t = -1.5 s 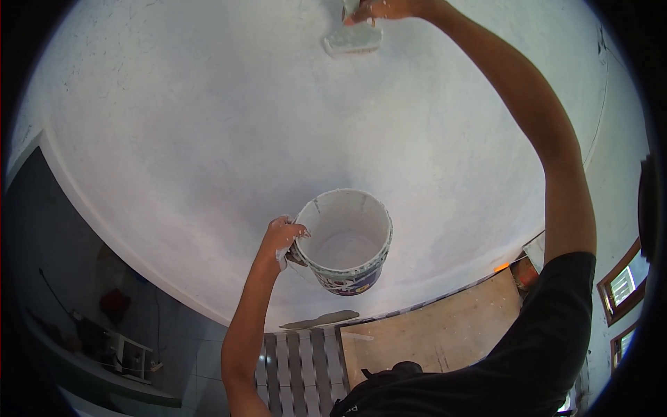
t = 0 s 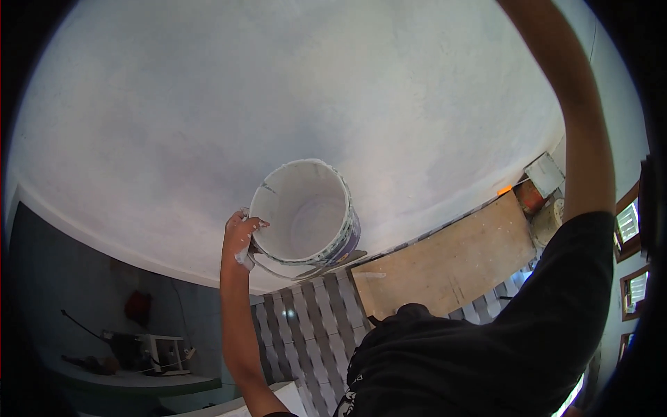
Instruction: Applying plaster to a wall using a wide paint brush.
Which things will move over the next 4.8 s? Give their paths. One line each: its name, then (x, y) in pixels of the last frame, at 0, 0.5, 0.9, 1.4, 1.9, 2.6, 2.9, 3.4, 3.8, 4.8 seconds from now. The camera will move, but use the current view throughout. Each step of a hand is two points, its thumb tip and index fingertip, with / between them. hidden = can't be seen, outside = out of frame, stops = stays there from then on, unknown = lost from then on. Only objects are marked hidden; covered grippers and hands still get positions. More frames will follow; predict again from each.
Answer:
white paint bucket with blue label: (305, 215) (305, 220) (305, 221) (305, 224) (302, 225) (303, 231) stops
wide pale green paint brush: hidden outside outside outside (316, 19) (300, 17) outside (296, 20) outside outside
left hand: (258, 220)/(255, 214) (264, 225)/(260, 222) (263, 227)/(260, 223) (265, 229)/(261, 225) (263, 234)/(258, 229) (262, 238)/(259, 233) (258, 239)/(256, 232) (258, 242)/(257, 234) (257, 244)/(255, 237) (263, 244)/(259, 238)

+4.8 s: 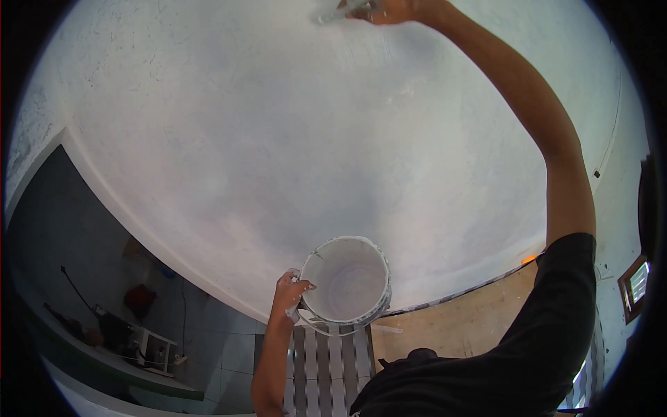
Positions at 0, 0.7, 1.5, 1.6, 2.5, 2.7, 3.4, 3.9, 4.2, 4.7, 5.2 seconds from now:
white paint bucket with blue label: (346, 280) (344, 282) (346, 283) (346, 284) (348, 286) stops
wide pale green paint brush: (341, 13) (316, 6) (297, 14) (297, 15) (297, 22) (297, 23) (364, 111) (382, 66) (365, 48) (350, 91) (333, 139)
right hand: (358, 12)/(351, 3) outside (312, 14)/(311, 6) outside outside (310, 26)/(296, 15) (367, 122)/(360, 111) (387, 73)/(381, 68) (366, 50)/(360, 41) outside (354, 136)/(337, 126)

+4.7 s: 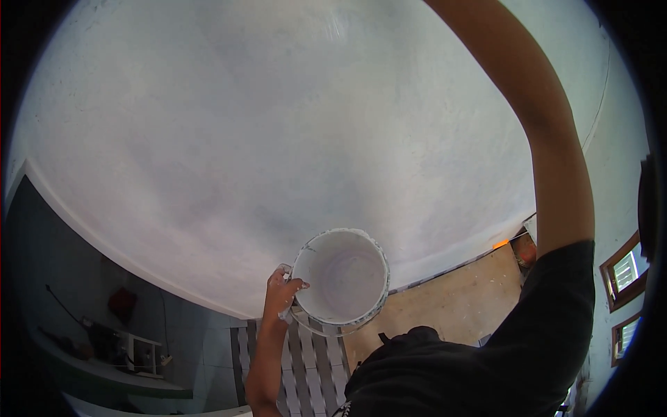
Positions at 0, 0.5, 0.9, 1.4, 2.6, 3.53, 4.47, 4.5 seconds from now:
white paint bucket with blue label: (341, 277) (342, 277) (345, 277) (347, 275) (349, 273) (349, 289) (359, 270) (360, 263)
wide pale green paint brush: (354, 72) (333, 119) (350, 103) (372, 84) (380, 168) (339, 294) (392, 220) (393, 205)
left hand: (307, 281)/(301, 272) (303, 281)/(298, 272) (307, 281)/(300, 272) (308, 278)/(301, 270) (310, 275)/(303, 271) (320, 285)/(310, 281) (309, 260)/(304, 253) (307, 252)/(303, 245)
right hand: outside (356, 117)/(337, 105) outside (388, 90)/(364, 76) (373, 160)/(375, 155) (343, 306)/(340, 291) (405, 191)/(392, 191) (408, 176)/(394, 176)

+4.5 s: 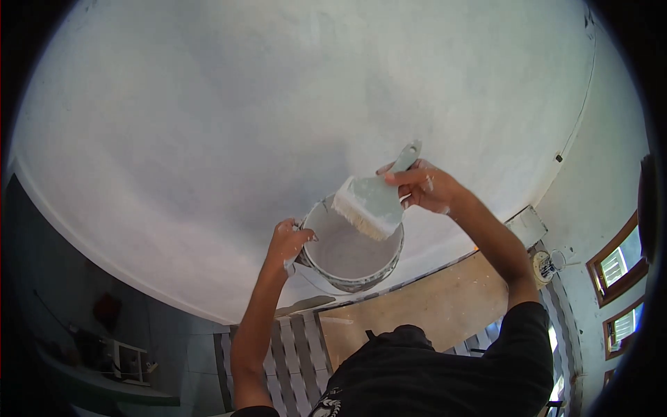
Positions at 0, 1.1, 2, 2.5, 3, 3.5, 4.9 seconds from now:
white paint bucket with blue label: (352, 246) (352, 218) stops
wide pale green paint brush: (377, 198) (343, 4) outside outside outside outside hidden
left hand: (313, 238)/(308, 234) (315, 210)/(311, 205) (311, 218)/(307, 214) (312, 219)/(308, 214) (312, 217)/(308, 213) (312, 218)/(308, 214) (311, 222)/(303, 217)
right hand: (387, 178)/(378, 180) outside outside outside outside outside outside

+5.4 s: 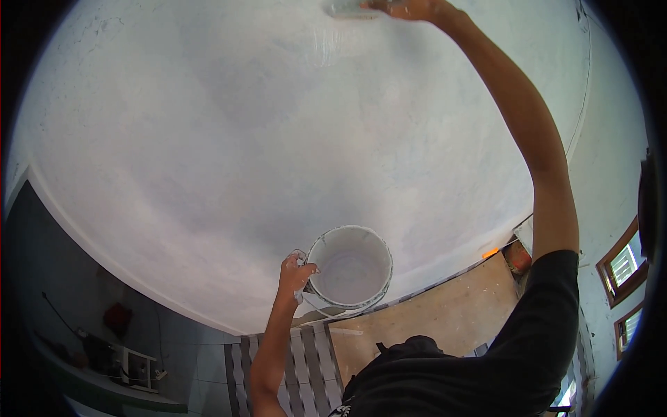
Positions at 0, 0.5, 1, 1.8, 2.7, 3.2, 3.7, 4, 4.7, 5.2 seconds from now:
wide pale green paint brush: (355, 8) (366, 3) outside outside (379, 23) (375, 31) (394, 23) (381, 25) (397, 25) (394, 49)
left hand: (316, 268)/(308, 264) (315, 268)/(307, 263) (316, 270)/(308, 265) (317, 271)/(309, 267) (315, 272)/(307, 269) (316, 273)/(309, 268) (316, 275)/(309, 270) (313, 279)/(306, 274) stops
right hand: (366, 9)/outside outside outside outside (396, 31)/(377, 17) (381, 46)/(372, 29) (406, 39)/(389, 19) (392, 39)/(379, 22) (408, 38)/(390, 19) (403, 62)/(390, 47)

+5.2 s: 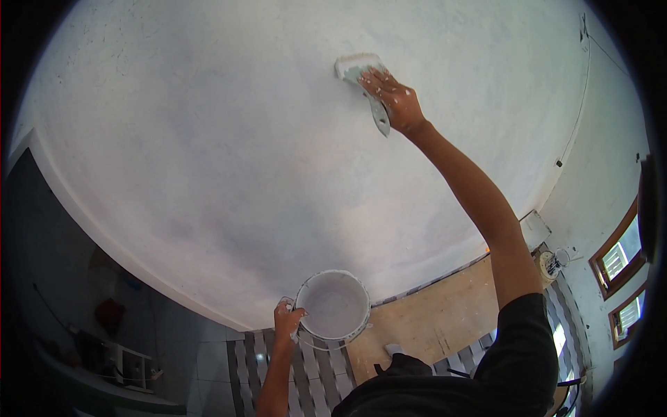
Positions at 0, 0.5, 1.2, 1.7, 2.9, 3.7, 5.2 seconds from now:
white paint bucket with blue label: (332, 305) (332, 304) (330, 303) (335, 311) (337, 315) (331, 307) (345, 320)
wide pale green paint brush: (365, 80) (359, 55) (383, 122) (397, 289) (353, 320) (359, 316) (340, 269)
left hand: (304, 312)/(297, 306) (302, 312)/(295, 308) (298, 313)/(290, 308) (304, 312)/(298, 309) (321, 323)/(317, 320) (304, 312)/(298, 310) (300, 317)/(304, 312)
right hand: (375, 93)/(360, 79) (368, 67)/(352, 49) (381, 132)/(376, 125) (414, 279)/(401, 279) (343, 311)/(344, 314) (374, 320)/(372, 314) (342, 259)/(333, 249)

